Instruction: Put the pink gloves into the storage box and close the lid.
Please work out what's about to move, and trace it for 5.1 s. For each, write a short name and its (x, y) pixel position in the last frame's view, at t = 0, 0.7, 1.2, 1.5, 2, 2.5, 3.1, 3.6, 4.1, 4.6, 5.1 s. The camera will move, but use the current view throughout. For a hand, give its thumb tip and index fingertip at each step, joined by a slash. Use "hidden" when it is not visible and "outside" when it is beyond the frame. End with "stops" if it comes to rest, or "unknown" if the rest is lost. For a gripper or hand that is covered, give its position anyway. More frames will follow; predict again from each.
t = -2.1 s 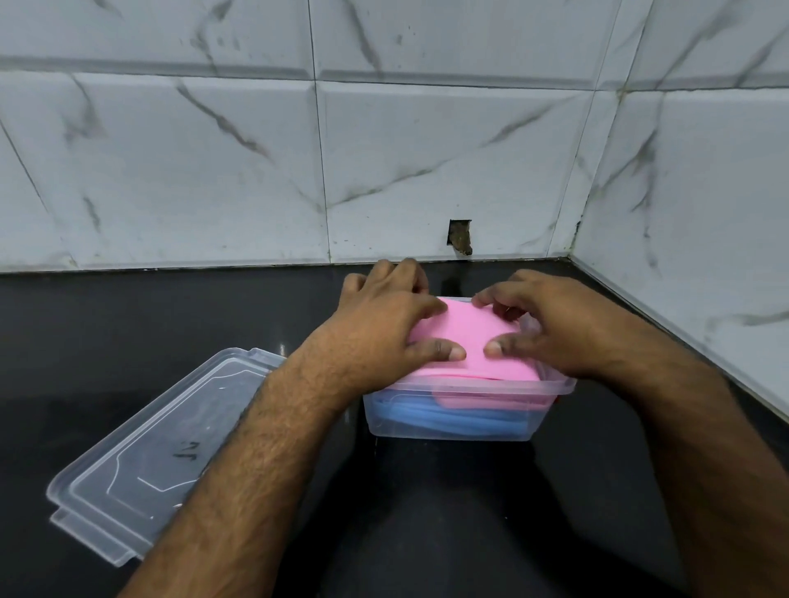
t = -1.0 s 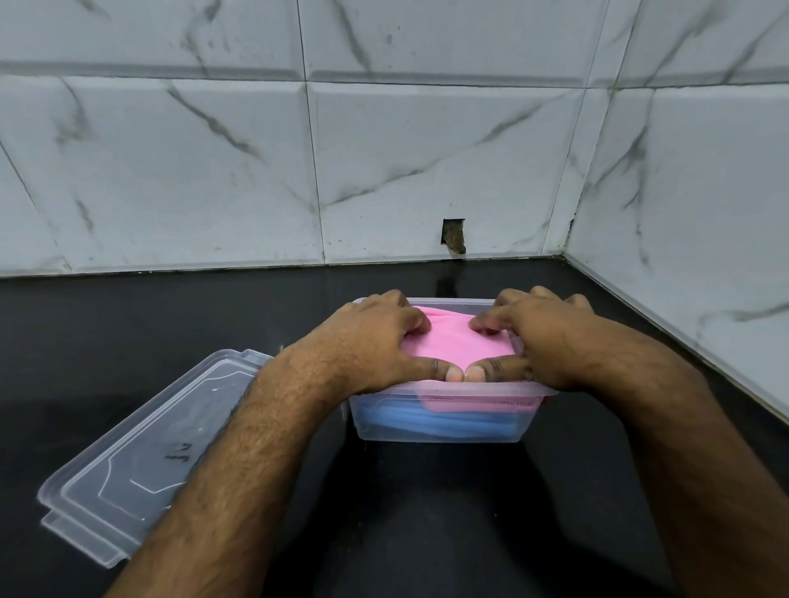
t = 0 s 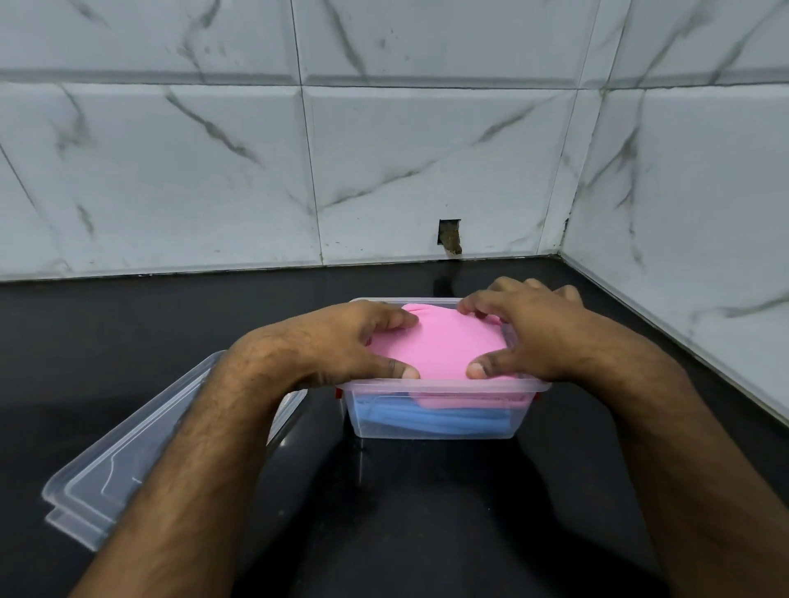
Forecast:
folded pink gloves: (444, 346) (438, 346) (442, 343) (449, 341) (439, 332) (422, 336) stops
clear plastic lid: (158, 446) (158, 446) (158, 446) (158, 446) (158, 446) (158, 446) (138, 468) (156, 452) (119, 385) (158, 349) (214, 342)
left hand: (413, 376)/(416, 318) (413, 357)/(416, 305) (412, 261)/(397, 284) (437, 358)/(415, 357) (418, 364)/(396, 358) (387, 345)/(371, 319) (202, 398)/(124, 403) (218, 391)/(139, 396) (203, 331)/(138, 297) (51, 340)/(165, 307) (227, 361)/(229, 354)
right hand: (462, 365)/(453, 299) (451, 321)/(450, 283) (475, 274)/(472, 286) (456, 402)/(450, 365) (471, 378)/(462, 358) (449, 383)/(447, 347) (235, 479)/(269, 406) (263, 413)/(287, 420) (246, 370)/(265, 363) (273, 387)/(238, 379) (270, 368)/(264, 335)

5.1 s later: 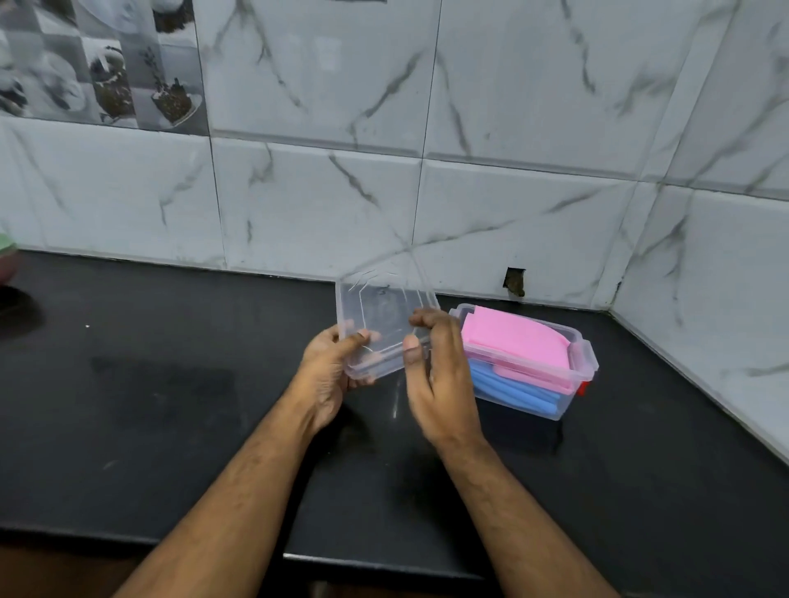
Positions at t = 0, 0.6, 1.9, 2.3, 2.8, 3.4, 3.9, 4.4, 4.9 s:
clear plastic lid: (387, 316) (475, 340) (528, 322) (519, 329) (501, 329) (502, 332) stops
left hand: (372, 335)/(372, 332) (395, 327)/(390, 318) (481, 335)/(456, 305) (478, 336)/(468, 323) (454, 320)/(445, 329) (445, 323)/(452, 313) (479, 347)/(457, 313) (463, 329)/(453, 310) (455, 321)/(422, 292)
right hand: (415, 338)/(413, 317) (546, 325)/(538, 308) (583, 331)/(594, 307) (565, 326)/(561, 328) (556, 323)/(554, 326) (570, 341)/(573, 321) (558, 345)/(559, 339) (561, 339)/(552, 337) (571, 344)/(548, 345)

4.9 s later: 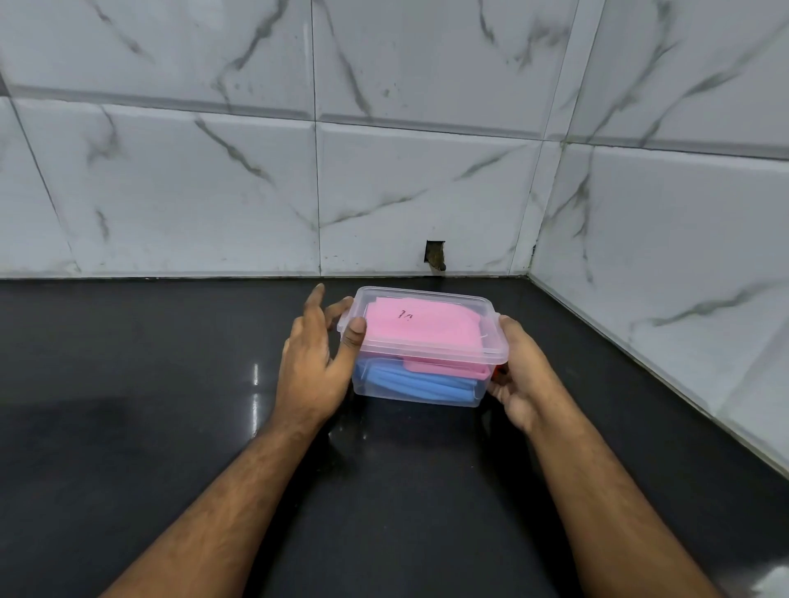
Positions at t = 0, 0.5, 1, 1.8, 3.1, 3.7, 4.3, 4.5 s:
clear plastic lid: (423, 324) (423, 324) (419, 321) (419, 317) (409, 315) stops
clear storage box with red latches: (422, 354) (423, 353) (420, 349) (422, 343) (403, 342) stops
left hand: (361, 316)/(323, 283) (373, 326)/(359, 295) (384, 329)/(353, 295) (397, 346)/(367, 303) (335, 307)/(345, 329) (344, 322)/(351, 306) (343, 319)/(348, 291) (358, 315)/(341, 294)
right hand: (493, 321)/(470, 325) (500, 327)/(486, 332) (491, 324)/(490, 309) (497, 315)/(491, 299) (403, 341)/(427, 330) stops

